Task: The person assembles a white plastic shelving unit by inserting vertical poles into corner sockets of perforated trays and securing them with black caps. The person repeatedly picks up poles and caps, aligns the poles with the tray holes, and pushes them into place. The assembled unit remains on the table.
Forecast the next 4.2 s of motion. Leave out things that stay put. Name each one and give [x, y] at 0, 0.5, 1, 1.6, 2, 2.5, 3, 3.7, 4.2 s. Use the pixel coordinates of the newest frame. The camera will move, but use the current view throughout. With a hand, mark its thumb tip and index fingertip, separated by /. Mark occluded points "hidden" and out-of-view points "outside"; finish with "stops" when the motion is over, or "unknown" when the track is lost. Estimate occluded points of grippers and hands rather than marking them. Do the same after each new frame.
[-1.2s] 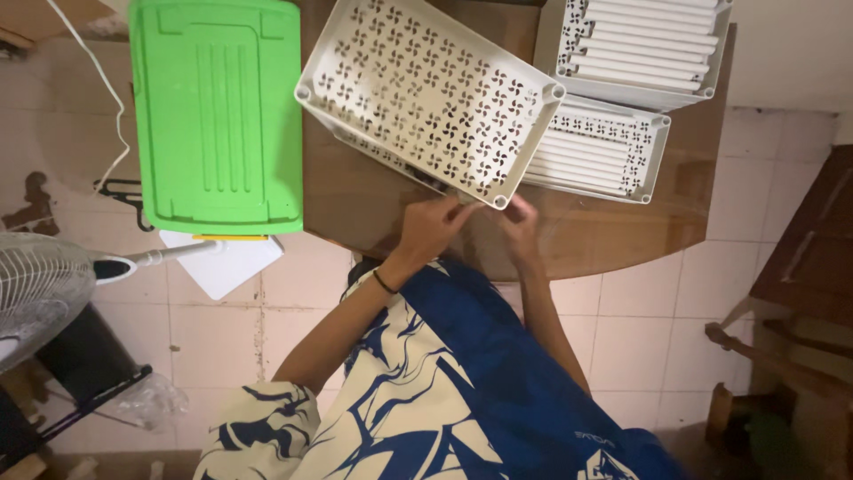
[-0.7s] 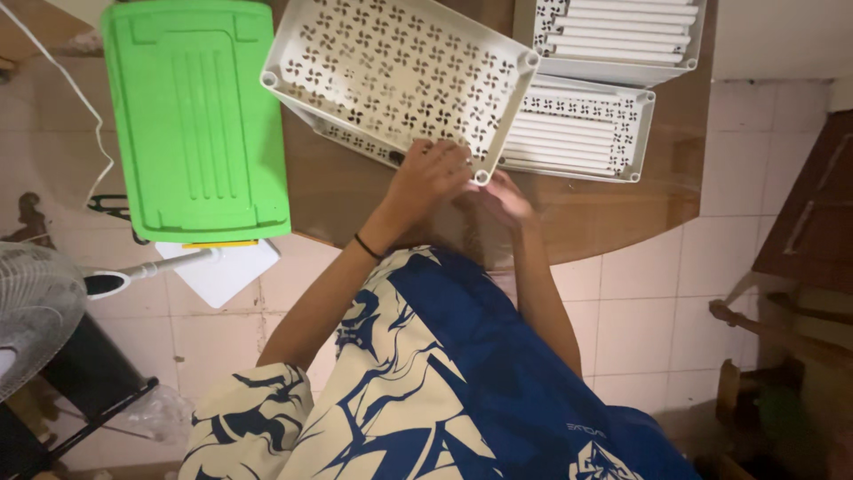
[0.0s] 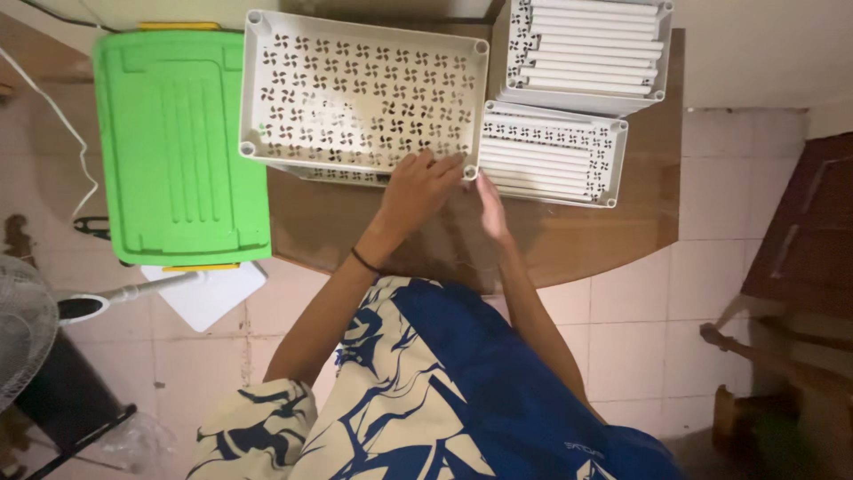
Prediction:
white perforated plastic shelving unit: [365, 99] [378, 94] [365, 104] [366, 105] [365, 111] [357, 101] [364, 95] [365, 89] [362, 78]
left hand: [454, 180]/[460, 163] [458, 190]/[461, 179] [464, 173]/[468, 159] [459, 187]/[450, 167] [470, 168]/[476, 159] [476, 144]/[492, 141] [474, 171]/[480, 159] [406, 184]/[397, 162] [400, 150]/[392, 128]
right hand: [477, 172]/[472, 158] [469, 173]/[451, 165] [473, 168]/[473, 167] [477, 153]/[472, 161] [479, 147]/[472, 157] [475, 147]/[469, 147] [468, 167]/[468, 156] [461, 180]/[451, 175] [463, 161]/[445, 156]

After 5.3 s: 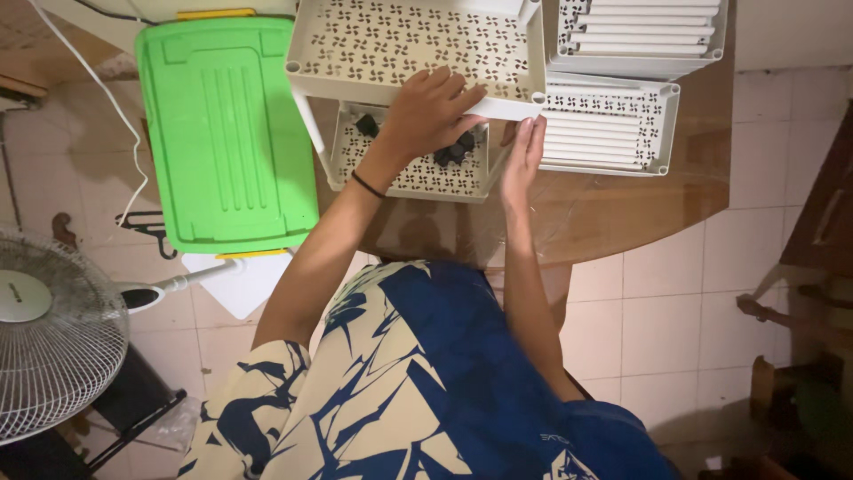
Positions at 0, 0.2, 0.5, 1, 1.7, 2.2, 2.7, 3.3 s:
white perforated plastic shelving unit: [416, 73] [416, 72] [418, 83] [421, 90] [419, 85] [424, 76] stops
left hand: [480, 121]/[480, 90] [481, 121]/[474, 96] [484, 120]/[474, 92] [486, 124]/[474, 102] [484, 139]/[471, 127] [474, 165]/[454, 141] [432, 142]/[405, 156] [371, 89]/[353, 93]
right hand: [529, 122]/[516, 121] [525, 123]/[519, 111] [529, 120]/[518, 114] [529, 124]/[520, 116] [563, 135]/[523, 113] [532, 141]/[517, 128] [566, 106]/[577, 88] [529, 139]/[510, 123]

